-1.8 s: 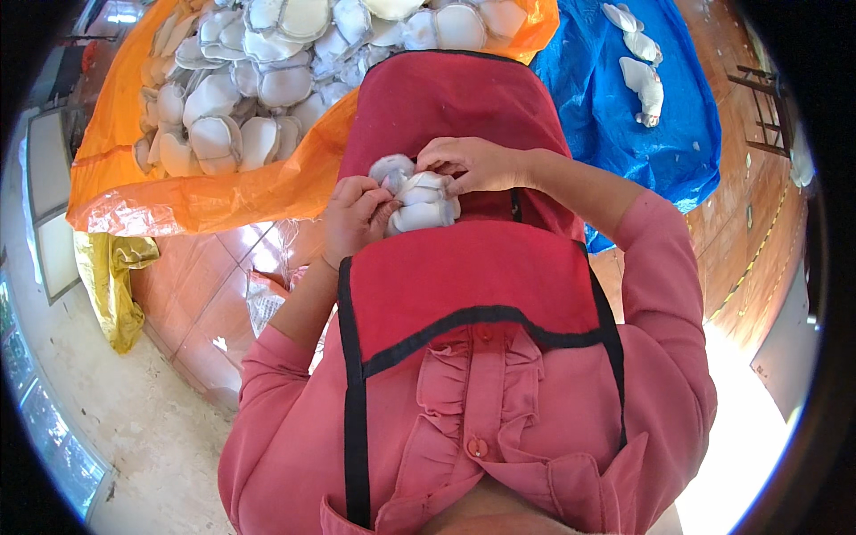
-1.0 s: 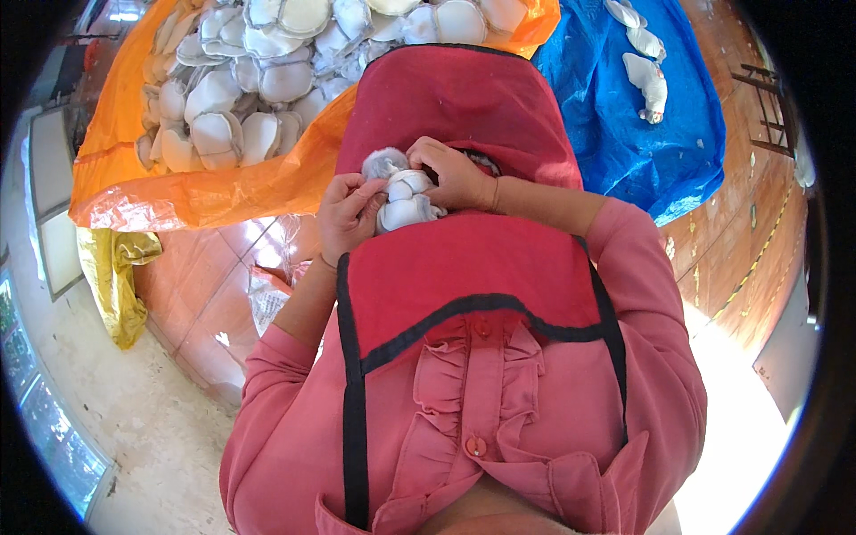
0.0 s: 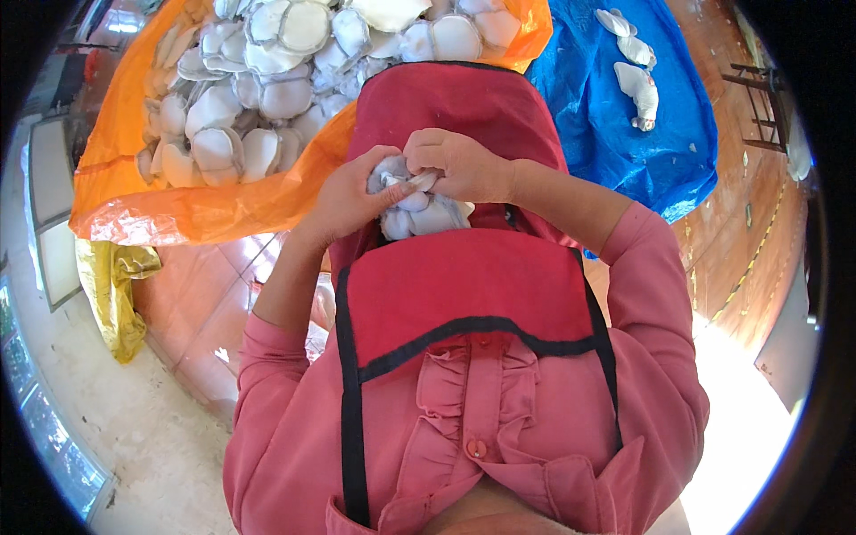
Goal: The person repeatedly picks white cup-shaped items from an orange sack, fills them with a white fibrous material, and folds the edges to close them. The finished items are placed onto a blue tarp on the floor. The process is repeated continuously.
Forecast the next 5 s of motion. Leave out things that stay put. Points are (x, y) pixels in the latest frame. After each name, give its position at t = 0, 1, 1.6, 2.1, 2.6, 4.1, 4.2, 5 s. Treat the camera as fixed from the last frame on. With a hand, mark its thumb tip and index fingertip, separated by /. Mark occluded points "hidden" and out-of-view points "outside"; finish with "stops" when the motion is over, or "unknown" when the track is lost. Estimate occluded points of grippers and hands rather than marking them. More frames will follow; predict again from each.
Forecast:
white and grey plush doll skin: (417, 201) (405, 186) (400, 184) (391, 170) (402, 182) (414, 184) (414, 184) (414, 176)
left hand: (409, 186)/(401, 159) (372, 147)/(374, 143) (360, 145)/(362, 136) (361, 129)/(361, 125) (381, 162)/(383, 139) (388, 133)/(398, 140) (389, 133)/(399, 140) (382, 140)/(400, 143)
right hand: (428, 184)/(423, 175) (430, 184)/(419, 166) (412, 198)/(406, 162) (400, 175)/(406, 152) (421, 174)/(414, 155) (428, 181)/(431, 163) (425, 180)/(425, 159) (429, 175)/(432, 159)

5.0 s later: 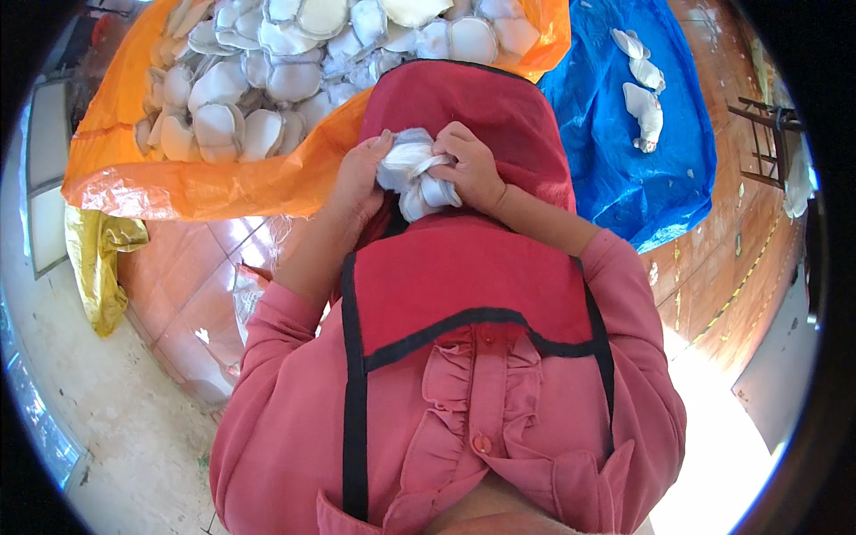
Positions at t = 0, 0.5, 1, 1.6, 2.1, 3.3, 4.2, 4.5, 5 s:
white and grey plush doll skin: (417, 173) (412, 175) (450, 185) (425, 152) (404, 137) (420, 133) (449, 119) (443, 120) (411, 179)
left hand: (390, 132)/(407, 138) (415, 153)/(412, 141) (418, 170)/(433, 156) (397, 110)/(394, 102) (361, 76)/(363, 88) (395, 82)/(388, 94) (439, 121)/(433, 107) (428, 143)/(423, 101) (409, 178)/(408, 153)
right hand: (433, 172)/(437, 158) (418, 168)/(421, 148) (465, 144)/(438, 143) (434, 124)/(443, 145) (435, 139)/(441, 145) (430, 152)/(434, 136) (461, 131)/(461, 124) (446, 151)/(450, 119) (444, 177)/(428, 145)

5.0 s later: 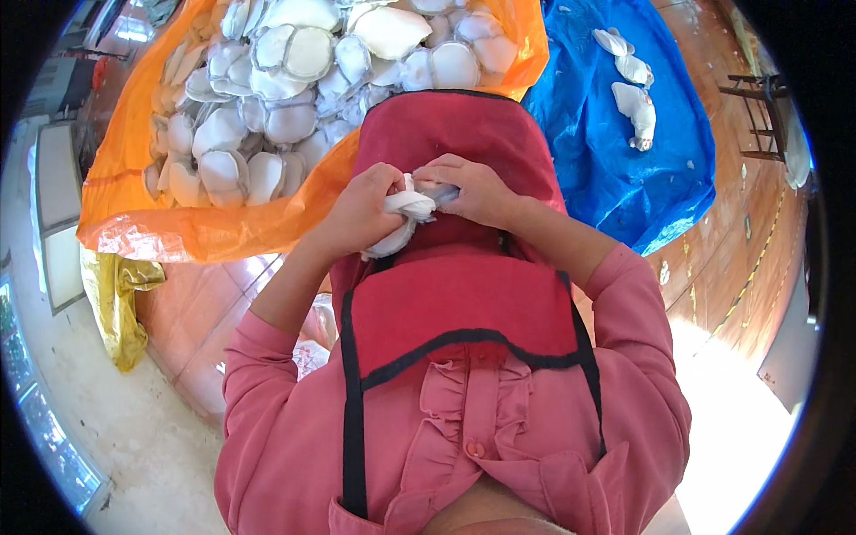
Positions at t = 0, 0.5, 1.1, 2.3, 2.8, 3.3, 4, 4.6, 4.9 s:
white and grey plush doll skin: (405, 214) (406, 226) (413, 224) (404, 213) (406, 209) (425, 207) (429, 181) stops
left hand: (402, 213)/(399, 190) (408, 229)/(402, 210) (403, 225)/(396, 215) (379, 221)/(377, 204) (383, 188)/(382, 181) (409, 180)/(413, 177) (432, 175)/(419, 149) (403, 165)/(406, 153) (406, 177)/(403, 162)
right hand: (437, 208)/(419, 179) (429, 215)/(417, 191) (422, 215)/(412, 200) (420, 194)/(417, 176) (423, 210)/(418, 168) (420, 204)/(422, 182) (424, 165)/(431, 156) (422, 180)/(428, 161) (433, 194)/(430, 164)

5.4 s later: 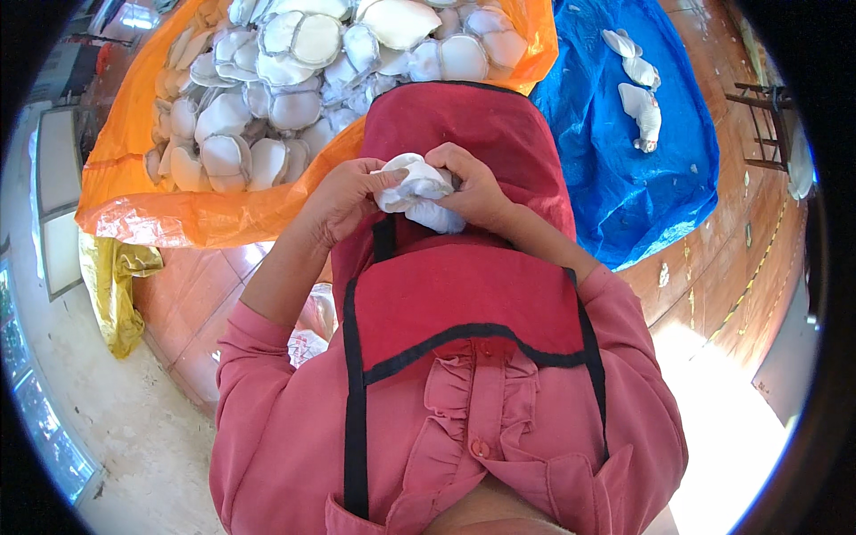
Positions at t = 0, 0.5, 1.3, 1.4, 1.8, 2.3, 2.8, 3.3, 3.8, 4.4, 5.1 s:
white and grey plush doll skin: (420, 191) (420, 192) (418, 187) (417, 186) (428, 206) (429, 171) (447, 167) (448, 188) (469, 187) (434, 166) (417, 143)
left hand: (397, 169)/(404, 174) (394, 180)/(386, 168) (386, 176)/(381, 165) (378, 158)/(377, 151) (435, 137)/(438, 118) (423, 154)/(405, 138) (435, 165)/(423, 157) (450, 191)/(441, 169) (476, 190)/(459, 181) (413, 133)/(413, 137) (382, 132)/(412, 135)
right hand: (431, 198)/(427, 170) (420, 199)/(421, 171) (424, 179)/(431, 159) (422, 179)/(424, 155) (422, 167)/(426, 147) (442, 150)/(441, 134) (458, 145)/(466, 131) (449, 157)/(453, 134) (458, 151)/(472, 129) (449, 143)/(454, 114) (447, 170)/(436, 129)

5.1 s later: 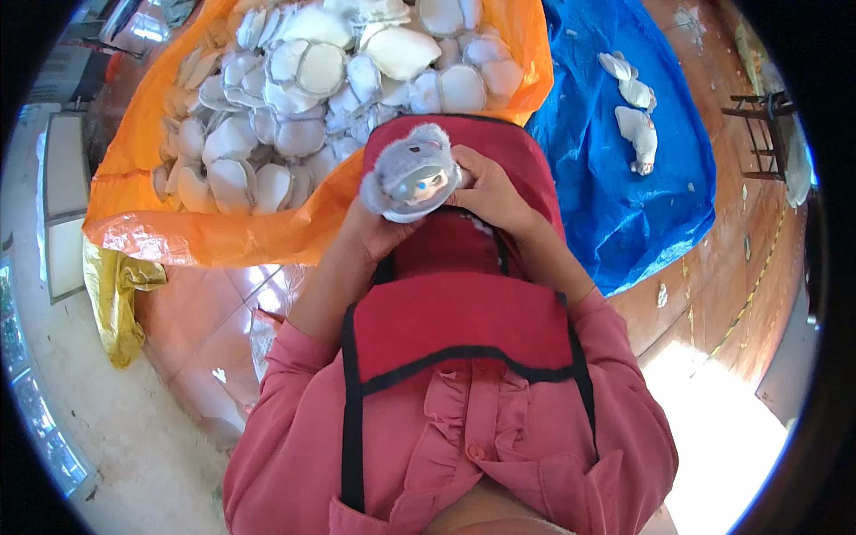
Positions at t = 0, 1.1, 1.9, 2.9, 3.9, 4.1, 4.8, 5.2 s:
white and grey plush doll skin: (413, 175) (420, 201) (457, 209) (455, 202) (458, 171) (485, 162) (562, 239) (656, 163)
left hand: (380, 165)/(409, 167) (423, 190)/(392, 186) (463, 222)/(449, 181) (457, 202)/(435, 177) (445, 152)/(437, 138) (453, 145)/(451, 139) (266, 39)/(266, 44) (279, 36)/(277, 38)
right hand: (442, 201)/(431, 161) (430, 212)/(431, 199) (452, 252)/(437, 242) (465, 191)/(473, 153) (481, 191)/(470, 162) (504, 176)/(502, 147) (568, 240)/(571, 237) (647, 193)/(661, 195)

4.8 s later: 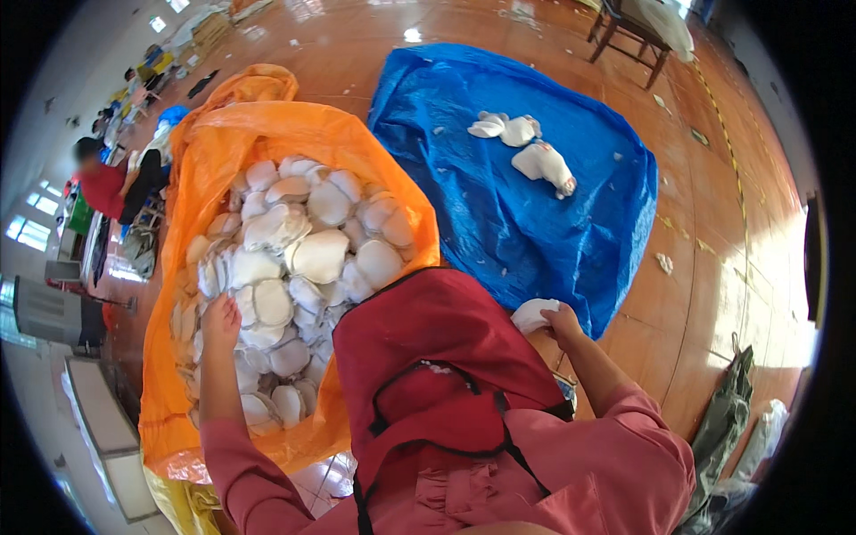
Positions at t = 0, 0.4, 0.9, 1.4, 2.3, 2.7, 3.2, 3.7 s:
white and grey plush doll skin: (534, 314) (564, 186) (508, 168) stops
white inside-out fabric shell: hidden hidden hidden (339, 287) (370, 360) (391, 368) (413, 373) (407, 378)
left hand: (221, 292)/(224, 295) (229, 287)/(229, 289) (226, 308)/(235, 315) (350, 307)/(333, 303) (347, 358)/(350, 342) (366, 360)/(381, 346) (407, 372)/(392, 356) (405, 379)/(392, 381)
right hand: (541, 310)/(544, 304) (574, 219)/(589, 205) (513, 288)/(512, 280) (540, 304)/(539, 296) (389, 352)/(371, 326) (395, 352)/(384, 330) (404, 356)/(405, 339) (397, 368)/(395, 353)

